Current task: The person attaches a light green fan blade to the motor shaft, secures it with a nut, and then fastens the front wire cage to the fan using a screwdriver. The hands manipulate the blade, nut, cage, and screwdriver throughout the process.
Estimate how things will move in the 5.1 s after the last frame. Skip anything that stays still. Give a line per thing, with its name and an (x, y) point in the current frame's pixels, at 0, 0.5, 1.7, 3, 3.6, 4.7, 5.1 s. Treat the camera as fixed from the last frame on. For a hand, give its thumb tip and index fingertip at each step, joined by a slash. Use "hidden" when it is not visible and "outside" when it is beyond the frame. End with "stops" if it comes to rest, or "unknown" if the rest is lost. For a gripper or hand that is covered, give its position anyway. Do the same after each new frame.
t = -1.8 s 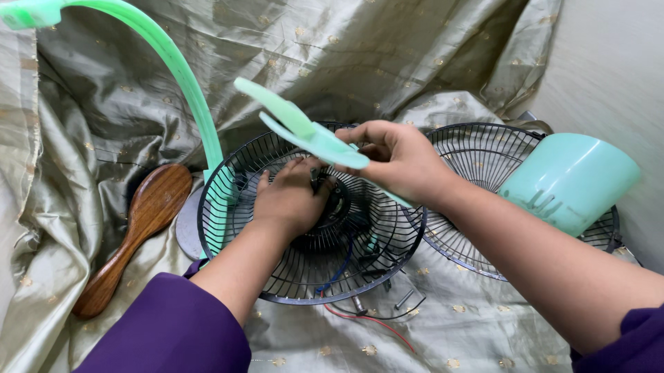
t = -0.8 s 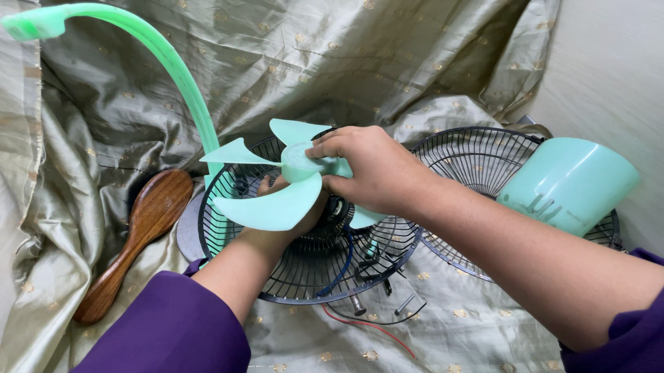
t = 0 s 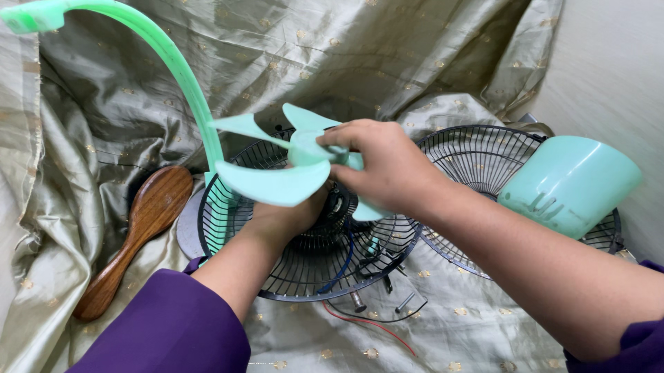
light green fan blade: (307, 155) (330, 118) (305, 174) (316, 187) (325, 187) stops
left hand: (327, 190)/(320, 170) (330, 181)/(326, 164) (322, 197)/(322, 180) (254, 190)/(235, 151) (380, 159)/(371, 146) (369, 132)/(361, 149) (361, 141)/(353, 142)
right hand: (330, 170)/(317, 137) (342, 124)/(340, 125) (330, 193)/(312, 166) (325, 218)/(321, 177) (323, 215)/(323, 166) (333, 221)/(335, 173) (364, 208)/(353, 195)

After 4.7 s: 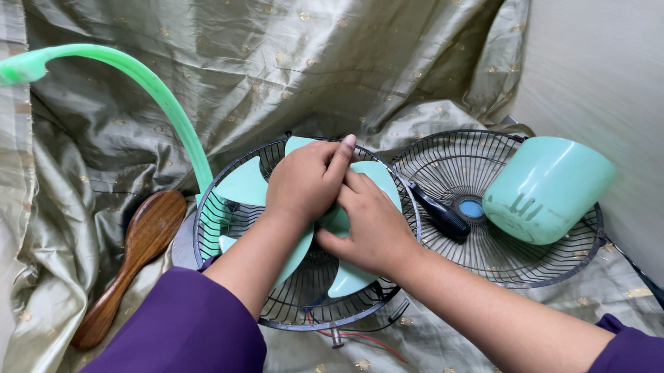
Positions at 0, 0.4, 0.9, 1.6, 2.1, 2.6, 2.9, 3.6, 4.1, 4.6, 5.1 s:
light green fan blade: (316, 205) (315, 204) (312, 208) (307, 205) (307, 203) (305, 200) (303, 201) (306, 209) (305, 204) (305, 197) (305, 191)
black rear wire cage with motor: (308, 232) (308, 232) (306, 235) (301, 234) (303, 233) (301, 231) (300, 233) (302, 232) (303, 230) (299, 225) (298, 221)
left hand: (350, 144)/(346, 160) (344, 153)/(339, 153) (335, 148)/(331, 139) (327, 160)/(310, 140) (334, 157)/(307, 118) (352, 165)/(325, 127) (361, 164)/(330, 122) (340, 167)/(324, 117) (327, 186)/(315, 170) (308, 189)/(300, 185) (299, 182)/(302, 169)
right hand: (321, 235)/(321, 187) (351, 220)/(341, 207) (346, 180)/(346, 195) (340, 164)/(322, 143) (360, 228)/(371, 220) (316, 275)/(334, 272) (316, 267)/(321, 283) (364, 184)/(353, 154) (348, 191)/(346, 167) (340, 226)/(353, 198) (331, 200)/(355, 193)

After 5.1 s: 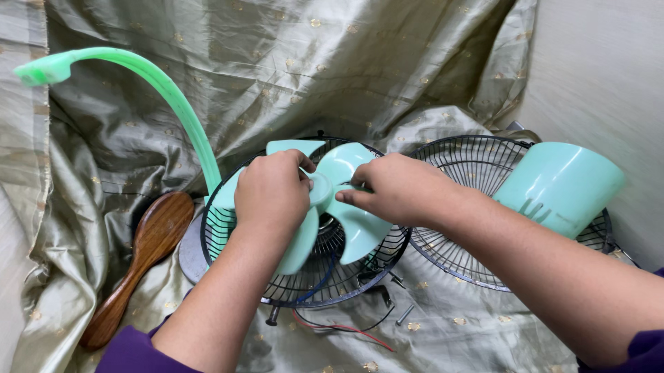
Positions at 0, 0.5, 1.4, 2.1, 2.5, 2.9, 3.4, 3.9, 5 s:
light green fan blade: (314, 193) (313, 194) (312, 193) (315, 194) (314, 192) (310, 187) (306, 182) (309, 177) (308, 186)
black rear wire cage with motor: (307, 222) (307, 221) (307, 221) (306, 218) (305, 216) (304, 212) (302, 210) (307, 208) (315, 212)
left hand: (309, 184)/(311, 171) (305, 184)/(315, 178) (298, 185)/(314, 183) (303, 181)/(318, 177) (302, 181)/(321, 174) (300, 178)/(319, 173) (297, 176)/(305, 174) (292, 183)/(281, 174) (201, 183)/(208, 179)
right hand: (339, 201)/(362, 195) (348, 195)/(339, 159) (313, 243)/(323, 228) (342, 210)/(357, 208) (350, 183)/(336, 148) (345, 190)/(352, 152) (313, 226)/(334, 223) (344, 178)/(350, 144) (274, 262)/(264, 227)

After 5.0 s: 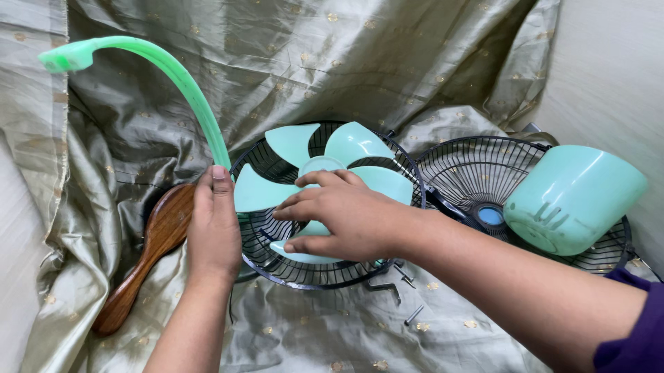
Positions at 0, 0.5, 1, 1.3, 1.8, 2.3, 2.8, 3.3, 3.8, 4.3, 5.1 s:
light green fan blade: (323, 178) (315, 177) (314, 180) (318, 180) (323, 178) (319, 180) (326, 177) (332, 178) (334, 176) (334, 171) (335, 177)
left hand: (217, 172)/(221, 170) (240, 185)/(225, 176) (242, 185)/(224, 175) (246, 190)/(230, 173) (261, 190)/(247, 175) (259, 190)/(239, 170) (264, 183)/(241, 152) (280, 189)/(252, 156) (317, 214)/(267, 166) (317, 205)/(274, 159) (311, 208)/(273, 164)
right hand: (289, 251)/(278, 218) (319, 176)/(329, 155) (321, 217)/(281, 171) (291, 231)/(256, 184) (331, 187)/(333, 155) (300, 221)/(280, 168) (279, 216)/(262, 183) (287, 195)/(281, 170) (325, 182)/(348, 165) (303, 219)/(288, 188) (307, 171)/(302, 163)

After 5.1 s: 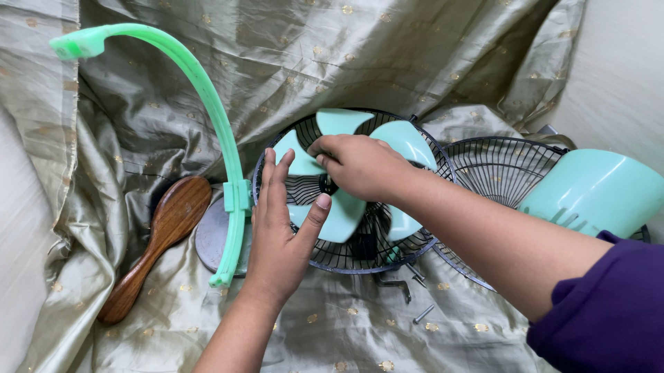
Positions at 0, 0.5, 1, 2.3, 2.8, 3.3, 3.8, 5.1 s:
light green fan blade: (351, 169) (354, 166) (356, 170) (370, 190) (365, 173) (389, 184) (403, 182) (411, 171)
black rear wire cage with motor: (354, 191) (357, 188) (359, 189) (363, 198) (364, 192) (377, 189) (394, 167) (417, 141)
green curved fan stand with round base: (219, 116) (219, 116) (219, 116) (219, 116) (219, 116) (219, 116) (219, 116) (343, 82)
left hand: (327, 199)/(289, 153) (351, 221)/(310, 167) (346, 223)/(302, 166) (321, 268)/(245, 213) (301, 239)/(293, 215) (300, 246)/(280, 200) (288, 245)/(276, 183) (356, 257)/(368, 220)
right hand: (323, 161)/(317, 152) (358, 169)/(371, 153) (368, 216)/(383, 155) (464, 180)/(471, 147) (474, 163)/(459, 152) (508, 157)/(459, 177) (544, 147)/(504, 166) (628, 114)/(563, 131)

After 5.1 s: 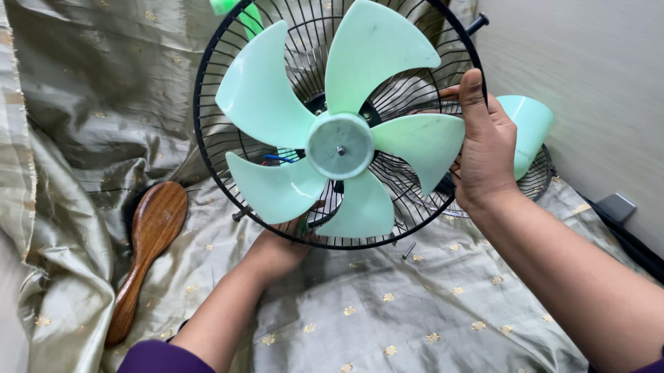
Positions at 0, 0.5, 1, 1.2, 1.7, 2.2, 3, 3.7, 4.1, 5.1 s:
light green fan blade: (340, 146) (286, 168) (269, 175) (263, 185) (260, 180) (270, 185) (270, 166) (270, 161) (269, 154) (272, 147)
black rear wire cage with motor: (340, 119) (279, 131) (273, 148) (271, 161) (268, 162) (276, 167) (271, 146) (269, 141) (270, 139) (270, 128)
green curved fan stand with round base: (266, 73) (266, 105) (248, 84) stops
left hand: (311, 238)/(315, 203) (245, 262)/(235, 246) (130, 224)/(159, 213) (87, 192)/(157, 178) (116, 180)/(163, 181) (128, 190)/(170, 191) (116, 179)/(168, 184) (115, 180)/(164, 181) (119, 180)/(171, 182) (109, 176)/(168, 176)
right hand: (477, 74)/(446, 95) (399, 72)/(379, 95) (337, 53)/(338, 80) (307, 54)/(314, 78) (282, 44)/(299, 75) (326, 23)/(308, 87) (328, 188)/(299, 210) (324, 193)/(301, 206) (325, 178)/(304, 186) (324, 181)/(304, 208)

